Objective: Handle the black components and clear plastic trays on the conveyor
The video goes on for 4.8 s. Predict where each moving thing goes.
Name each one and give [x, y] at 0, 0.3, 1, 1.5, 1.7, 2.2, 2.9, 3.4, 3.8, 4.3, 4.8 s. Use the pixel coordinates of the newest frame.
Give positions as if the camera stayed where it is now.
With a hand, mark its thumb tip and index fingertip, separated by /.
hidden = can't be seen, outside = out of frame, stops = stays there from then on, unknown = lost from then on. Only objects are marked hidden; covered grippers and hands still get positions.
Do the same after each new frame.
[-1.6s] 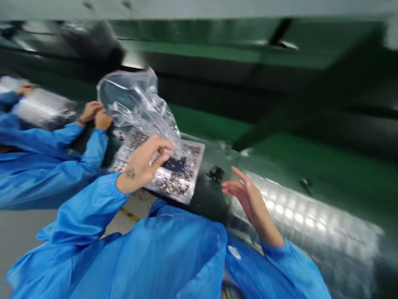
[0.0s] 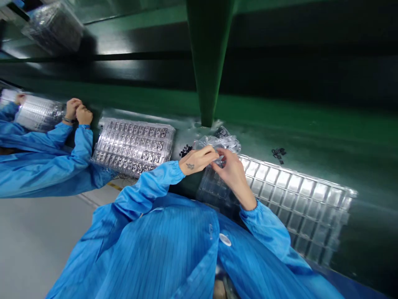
clear zip bag of black components: [218, 143] [217, 141] [207, 138] [212, 147] [210, 148] [215, 142] [213, 133] [210, 134] [210, 138] stops
larger pile of black components: [185, 151] [185, 151] [188, 151] [189, 153] [189, 154] [190, 157] [201, 145] [211, 133] [209, 140] [207, 140] [211, 140]
left hand: [214, 159]/[217, 158] [209, 156]/[212, 156] [194, 155]/[185, 142] [195, 158]/[191, 154] [194, 159]/[192, 152] [188, 147]/[188, 154] [220, 132]/[222, 133] [192, 156]/[190, 148] [193, 151]/[199, 147] [195, 138]/[196, 139] [187, 161]/[181, 153]
right hand: [214, 162]/[217, 151] [216, 151]/[215, 156] [214, 138]/[212, 141] [218, 152]/[215, 153] [217, 155]/[214, 155] [216, 148]/[212, 148] [217, 141]/[218, 134] [223, 136]/[223, 129] [217, 144]/[218, 138] [216, 142]/[216, 137] [221, 143]/[221, 137]

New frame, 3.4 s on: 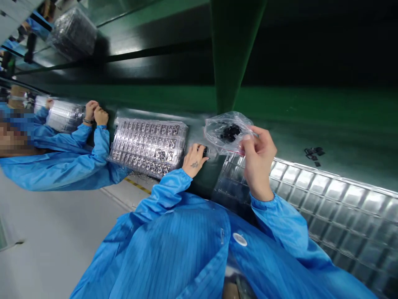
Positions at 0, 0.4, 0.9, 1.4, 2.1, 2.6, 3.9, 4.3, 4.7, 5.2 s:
clear zip bag of black components: [229, 134] [228, 138] [232, 137] [231, 139] [232, 142] [233, 141] [253, 141] [234, 147] [195, 154] [49, 105]
larger pile of black components: [230, 133] [227, 140] [225, 140] [229, 140] [230, 143] [229, 142] [247, 140] hidden hidden hidden
left hand: [207, 157]/[204, 149] [208, 152]/[214, 147] [212, 138]/[212, 140] [201, 162]/[194, 154] [195, 157]/[197, 158] [212, 146]/[215, 145] [214, 136]/[215, 135] [183, 151]/[184, 149] [192, 162]/[190, 145] [58, 114]/[64, 106]
right hand: [245, 136]/[245, 128] [237, 144]/[238, 138] [236, 143]/[236, 136] [242, 144]/[241, 136] [242, 147]/[242, 140] [243, 147]/[242, 139] [300, 143]/[317, 117] [260, 162]/[283, 130] [197, 161]/[202, 150] unknown

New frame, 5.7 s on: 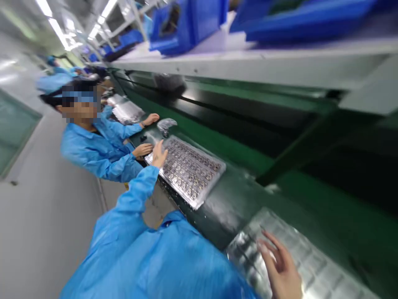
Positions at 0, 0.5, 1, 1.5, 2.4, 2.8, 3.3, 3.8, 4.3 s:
empty clear plastic tray: [292, 262] [292, 262] outside outside [276, 274] [270, 259] [277, 272] [287, 288] outside
left hand: [171, 156]/[168, 147] [226, 237]/[234, 235] [243, 250]/[248, 234] [246, 248]/[245, 229] [219, 216]/[214, 198] [213, 225]/[205, 204] [213, 228]/[209, 206] [228, 223]/[225, 202] [232, 233]/[232, 211]
right hand: [259, 245]/[263, 234] [230, 257]/[225, 246] outside outside outside outside outside outside outside

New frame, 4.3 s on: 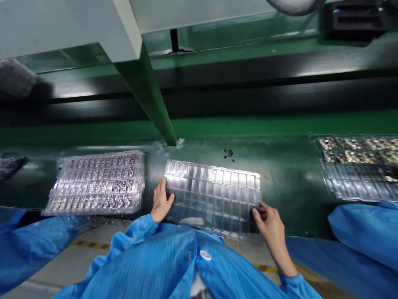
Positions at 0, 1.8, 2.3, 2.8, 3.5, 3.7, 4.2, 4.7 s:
empty clear plastic tray: [211, 199] [210, 204] [210, 206] [226, 214] [294, 233] [283, 220] [280, 189] [261, 182]
right hand: [254, 209]/[259, 203] [273, 230]/[281, 221] [278, 241]/[277, 226] [299, 252]/[282, 245] [305, 283]/[295, 278] [298, 267]/[285, 263] [289, 226]/[283, 228] [262, 228]/[276, 222]

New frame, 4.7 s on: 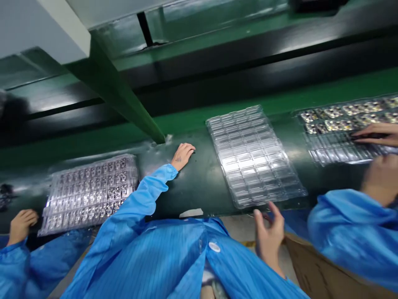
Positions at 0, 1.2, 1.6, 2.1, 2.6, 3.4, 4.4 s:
left hand: [192, 149]/[194, 150] [197, 160]/[197, 156] [195, 158]/[197, 156] [194, 153]/[194, 154] [197, 150]/[192, 155] [208, 161]/[203, 164] [209, 164]/[208, 167]
right hand: [257, 209]/[270, 201] [196, 195]/[195, 191] [196, 195]/[194, 191] [197, 192]/[194, 190] [199, 170]/[194, 169] [207, 160]/[200, 160] [205, 160]/[199, 159]

